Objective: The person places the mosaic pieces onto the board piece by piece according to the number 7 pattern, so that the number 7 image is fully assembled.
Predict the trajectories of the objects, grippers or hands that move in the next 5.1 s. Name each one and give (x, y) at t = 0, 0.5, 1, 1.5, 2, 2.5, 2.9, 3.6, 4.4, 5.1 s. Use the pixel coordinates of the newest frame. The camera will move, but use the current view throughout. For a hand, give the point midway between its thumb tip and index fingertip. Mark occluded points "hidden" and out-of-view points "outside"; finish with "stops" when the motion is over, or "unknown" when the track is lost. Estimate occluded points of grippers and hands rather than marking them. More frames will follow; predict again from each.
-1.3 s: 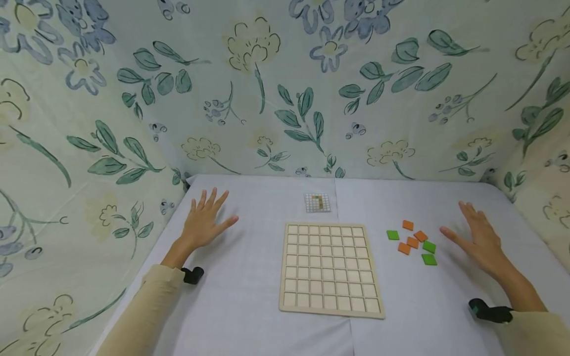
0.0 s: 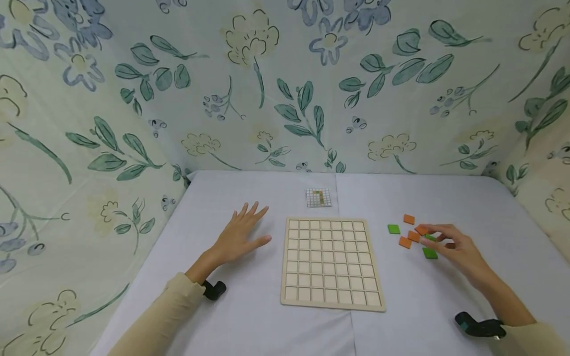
orange square tile: (405, 242) (405, 242) (405, 242) (405, 242) (404, 243) (404, 243) (403, 238) (391, 229) (354, 225) (321, 227)
left hand: (273, 222) (288, 233) (293, 241) unknown
right hand: (428, 234) (417, 242) (417, 245) (417, 245) (417, 247) (415, 248) (414, 241) (402, 233) (362, 227) (329, 229)

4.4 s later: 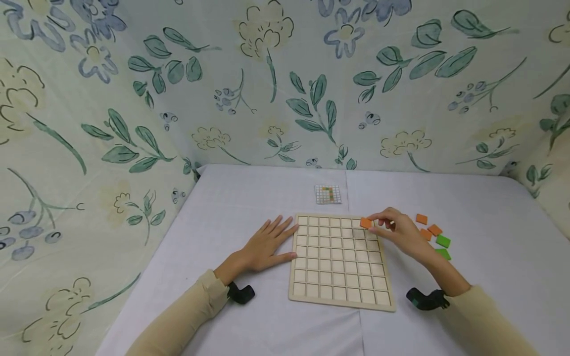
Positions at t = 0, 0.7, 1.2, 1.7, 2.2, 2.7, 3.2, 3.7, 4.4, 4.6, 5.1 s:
orange square tile: (365, 223) (332, 224) (325, 228) stops
right hand: (374, 226) (339, 227) (333, 230) (333, 231) (332, 232) (335, 229) (358, 219) (393, 215) (413, 222) (414, 224) (414, 228)

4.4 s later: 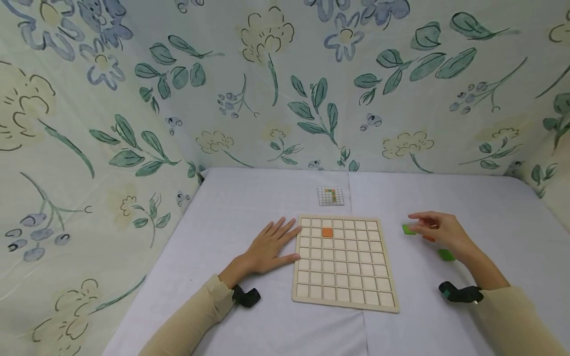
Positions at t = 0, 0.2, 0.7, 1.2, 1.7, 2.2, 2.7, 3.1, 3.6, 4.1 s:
green square tile: (408, 229) (408, 229) (408, 229) (409, 229) (409, 229) (411, 226) (405, 221) (392, 219) (375, 216) (360, 221)
right hand: (416, 223) (416, 226) (417, 229) (416, 231) (417, 231) (420, 229) (413, 224) (400, 222) (383, 220) (366, 224)

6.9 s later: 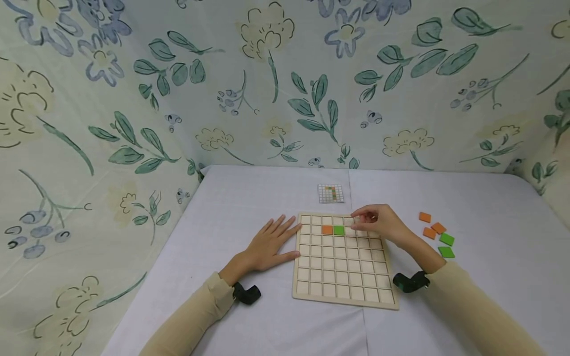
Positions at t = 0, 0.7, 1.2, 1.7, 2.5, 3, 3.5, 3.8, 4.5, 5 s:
orange square tile: (425, 217) (425, 217) (425, 217) (425, 217) (425, 215) (425, 216) (425, 216) (425, 215) (414, 209) (394, 211)
right hand: (357, 223) (392, 213) (417, 208) (432, 209) (432, 215) (432, 218) (433, 217) (434, 216) (421, 211) (401, 214)

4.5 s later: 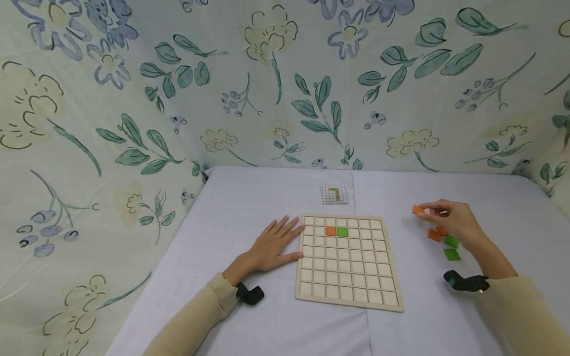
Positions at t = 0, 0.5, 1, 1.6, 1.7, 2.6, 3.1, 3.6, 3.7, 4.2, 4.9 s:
orange square tile: (418, 210) (397, 212) (375, 223) (361, 228) (359, 229) (354, 231) stops
right hand: (425, 212) (405, 215) (381, 224) (366, 229) (364, 229) (360, 232) (359, 233) (359, 234) (361, 232) (385, 224) (436, 236)

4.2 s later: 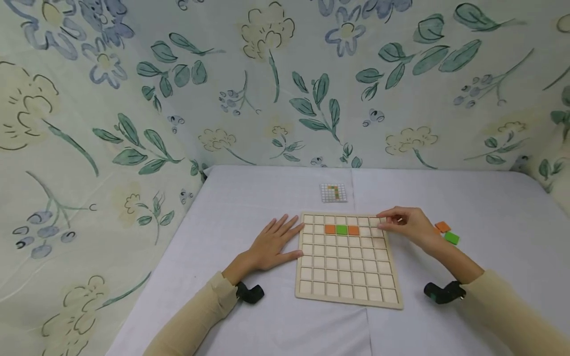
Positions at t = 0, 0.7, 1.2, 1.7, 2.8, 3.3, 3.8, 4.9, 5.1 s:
green square tile: (451, 251) (451, 251) (451, 251) (451, 251) (450, 253) (450, 249) (437, 241) (382, 234) (373, 234)
right hand: (384, 222) (435, 234) (456, 247) (459, 253) (458, 257) (459, 252) (446, 245) (389, 238) (380, 238)

